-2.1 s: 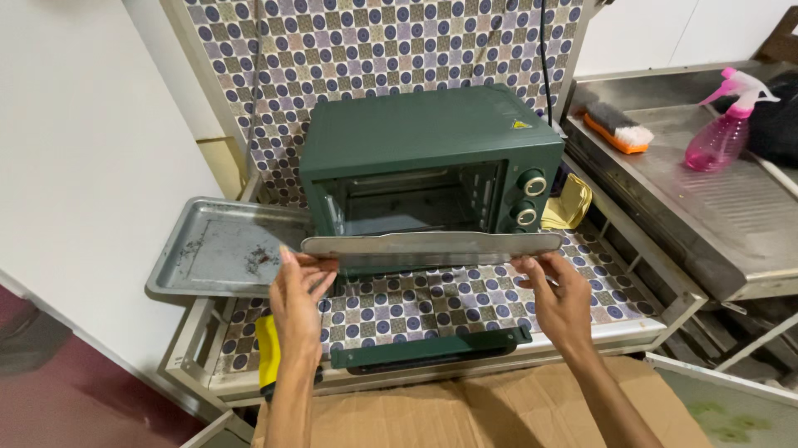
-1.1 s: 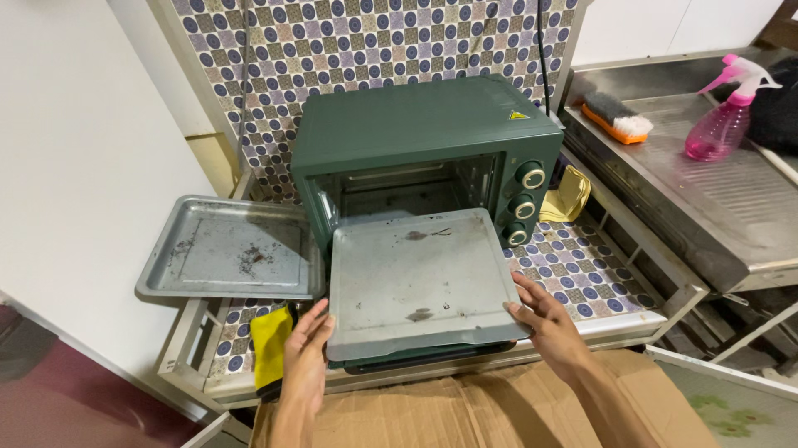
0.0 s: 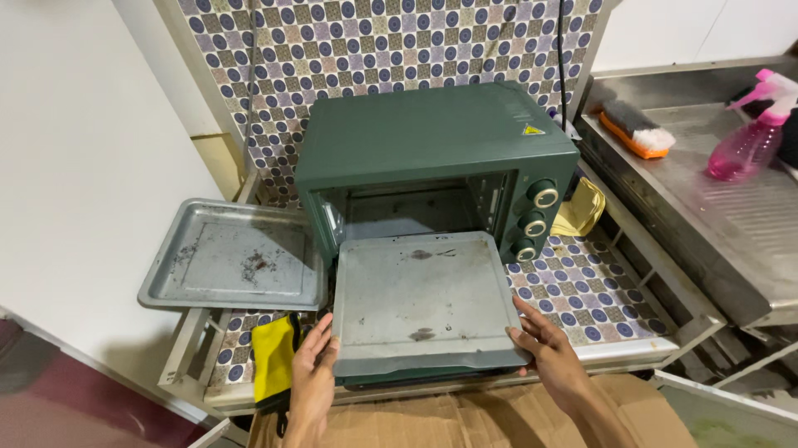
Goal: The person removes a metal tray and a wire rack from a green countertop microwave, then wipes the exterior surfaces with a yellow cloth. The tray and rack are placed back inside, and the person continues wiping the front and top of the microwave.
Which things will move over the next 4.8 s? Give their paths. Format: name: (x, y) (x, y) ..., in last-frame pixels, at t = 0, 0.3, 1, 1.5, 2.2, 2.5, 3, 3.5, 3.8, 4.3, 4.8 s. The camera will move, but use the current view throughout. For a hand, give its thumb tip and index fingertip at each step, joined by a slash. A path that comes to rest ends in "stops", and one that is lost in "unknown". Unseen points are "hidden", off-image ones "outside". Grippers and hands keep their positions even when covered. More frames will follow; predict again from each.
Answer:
flat grey metal crumb tray: (424, 300) (423, 296) (421, 293) (423, 286) (420, 247) (415, 233) (416, 216) (412, 208) (411, 206) (407, 199) (399, 190)
left hand: (335, 341)/(331, 317) (336, 336)/(330, 313) (337, 338)/(332, 316) (334, 331)/(327, 306) (326, 286)/(317, 262) (322, 270)/(316, 250) (325, 244)/(324, 231) (314, 237)/(316, 233) (331, 254)/(324, 243) (340, 238)/(329, 223) (345, 218)/(329, 199)
right hand: (514, 332)/(517, 299) (511, 325)/(514, 292) (508, 317)/(512, 290) (515, 314)/(521, 289) (520, 282)/(522, 254) (515, 259)/(510, 238) (500, 255)/(511, 226) (483, 241)/(480, 227) (483, 232)/(479, 226) (471, 209)/(468, 206) (466, 189)/(464, 185)

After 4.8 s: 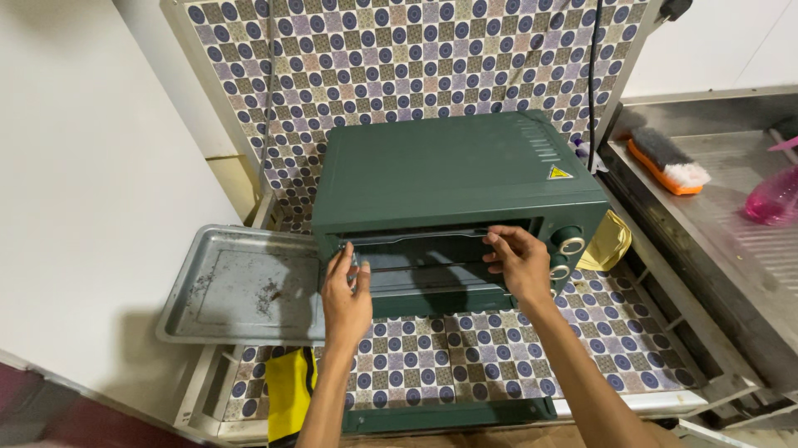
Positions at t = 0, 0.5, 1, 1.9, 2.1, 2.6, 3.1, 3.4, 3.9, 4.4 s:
stained rimmed metal baking tray: (247, 286) (247, 286) (247, 286) (248, 291) (245, 294) (222, 315) (222, 386) (275, 415) (377, 432) (440, 395)
left hand: (365, 265)/(348, 242) (386, 274)/(351, 237) (274, 342)/(270, 334) (246, 333)/(253, 345) (238, 332)/(246, 341) (205, 358)/(204, 347) (145, 423)/outside (179, 427)/(186, 442) (283, 403)/(290, 387) (320, 350)/(353, 358)
right hand: (492, 235)/(490, 229) (489, 239)/(505, 219) (449, 313)/(464, 287) (451, 318)/(448, 313) (451, 319)/(448, 313) (451, 317)/(449, 313) (453, 319)/(449, 315) (446, 322)/(443, 319) (453, 345)/(447, 357) (529, 357)/(525, 355)

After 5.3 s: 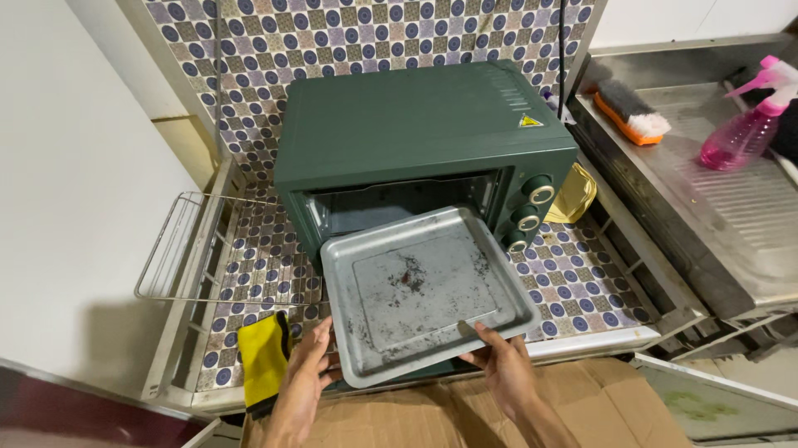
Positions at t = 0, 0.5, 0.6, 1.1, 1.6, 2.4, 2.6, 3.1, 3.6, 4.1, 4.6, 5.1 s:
stained rimmed metal baking tray: (424, 290) (417, 273) (416, 268) (405, 242) (401, 224) (397, 212) stops
metal wire rack: (224, 249) (224, 249) (224, 249) (224, 249) (224, 249) (224, 249) (224, 249) (224, 249) (222, 251) (199, 264) (169, 288) (199, 323)
left hand: (320, 331)/(332, 318) (338, 323)/(331, 305) (341, 321)/(329, 306) (339, 301)/(334, 293) (337, 267)/(338, 262) (336, 272)/(333, 258) (277, 293)/(276, 285) (226, 317)/(217, 312) (236, 292)/(236, 285) (205, 300)/(207, 295) (160, 340)/(169, 332) (148, 389)/(161, 377)
right hand: (484, 326)/(483, 319) (466, 310)/(462, 309) (462, 303)/(456, 303) (449, 275)/(443, 273) (449, 272)/(455, 261) (458, 230)/(440, 227) (459, 224)/(440, 224) (449, 235)/(422, 241) (417, 263)/(399, 261) (404, 276)/(395, 267) (410, 279)/(400, 273) (410, 293)/(398, 286)

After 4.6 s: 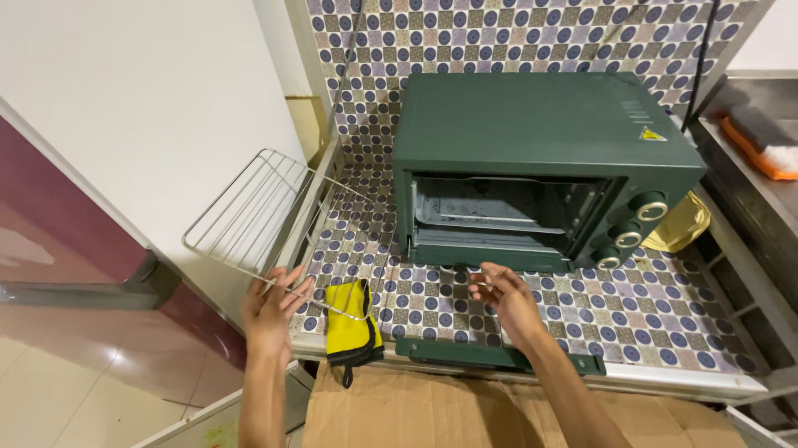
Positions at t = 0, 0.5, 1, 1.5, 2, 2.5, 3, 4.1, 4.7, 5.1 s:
metal wire rack: (287, 236) (303, 274) (365, 320) (429, 377) (483, 353) (498, 315) (504, 287) (502, 249) (501, 231) (499, 218)
left hand: (278, 276)/(282, 272) (263, 314)/(272, 307) (297, 345)/(310, 340) (343, 357)/(355, 357) (400, 319)/(416, 319) (370, 290)/(420, 288) (420, 309)/(436, 296) (410, 256)/(419, 245) (406, 264)/(411, 263) (414, 252)/(409, 239)
right hand: (492, 274)/(482, 266) (492, 286)/(479, 278) (503, 290)/(474, 292) (508, 303)/(478, 301) (562, 309)/(536, 300) (596, 325)/(580, 302) (590, 335)/(582, 308) (566, 308)/(557, 286) (561, 278)/(555, 261) (557, 250)/(549, 235)

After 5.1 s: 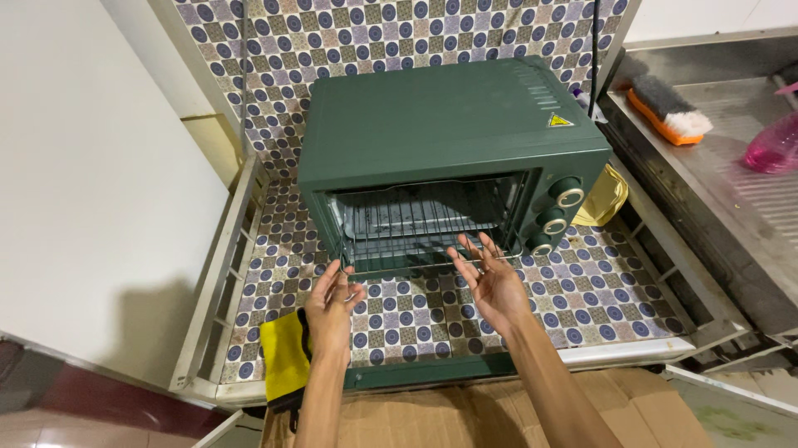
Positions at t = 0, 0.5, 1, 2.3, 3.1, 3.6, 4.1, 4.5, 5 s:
metal wire rack: (424, 227) (423, 216) (424, 215) (422, 205) stops
left hand: (344, 276)/(339, 261) (353, 261)/(337, 241) (375, 272)/(354, 248) (380, 250)/(360, 222) (255, 363)/(249, 342) (213, 427)/(205, 396) (169, 434)/(159, 395) (161, 439)/(144, 399) (172, 423)/(153, 390)
right hand: (486, 248)/(477, 234) (479, 265)/(474, 248) (457, 268)/(473, 234) (431, 266)/(453, 216) (429, 313)/(458, 265) (433, 314)/(459, 271) stops

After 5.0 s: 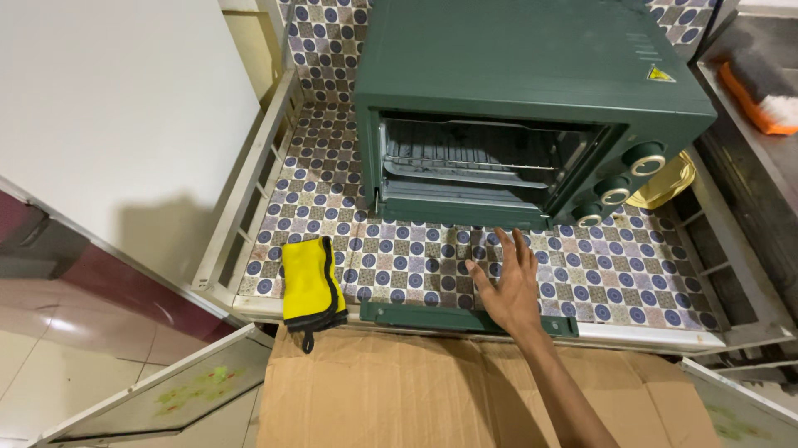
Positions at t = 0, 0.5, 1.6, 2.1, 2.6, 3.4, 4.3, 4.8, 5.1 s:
yellow cloth with black trim: (312, 283) (312, 283) (312, 280) (321, 275) (415, 277) (400, 256) (394, 232) (401, 233) (406, 245)
left hand: (226, 318)/(207, 281) (282, 256)/(264, 243) (300, 259)/(295, 242) (301, 246)/(300, 229) (416, 227)/(410, 195) (432, 256)/(420, 224) (424, 231)/(408, 201) (431, 231)/(418, 203) (437, 250)/(425, 218)
right hand: (470, 266)/(500, 229) (461, 269)/(489, 238) (440, 255)/(466, 231) (446, 256)/(466, 236) (465, 251)/(474, 239) (461, 259)/(472, 237) (460, 260)/(473, 238) (463, 259)/(475, 240) (485, 251)/(495, 245)

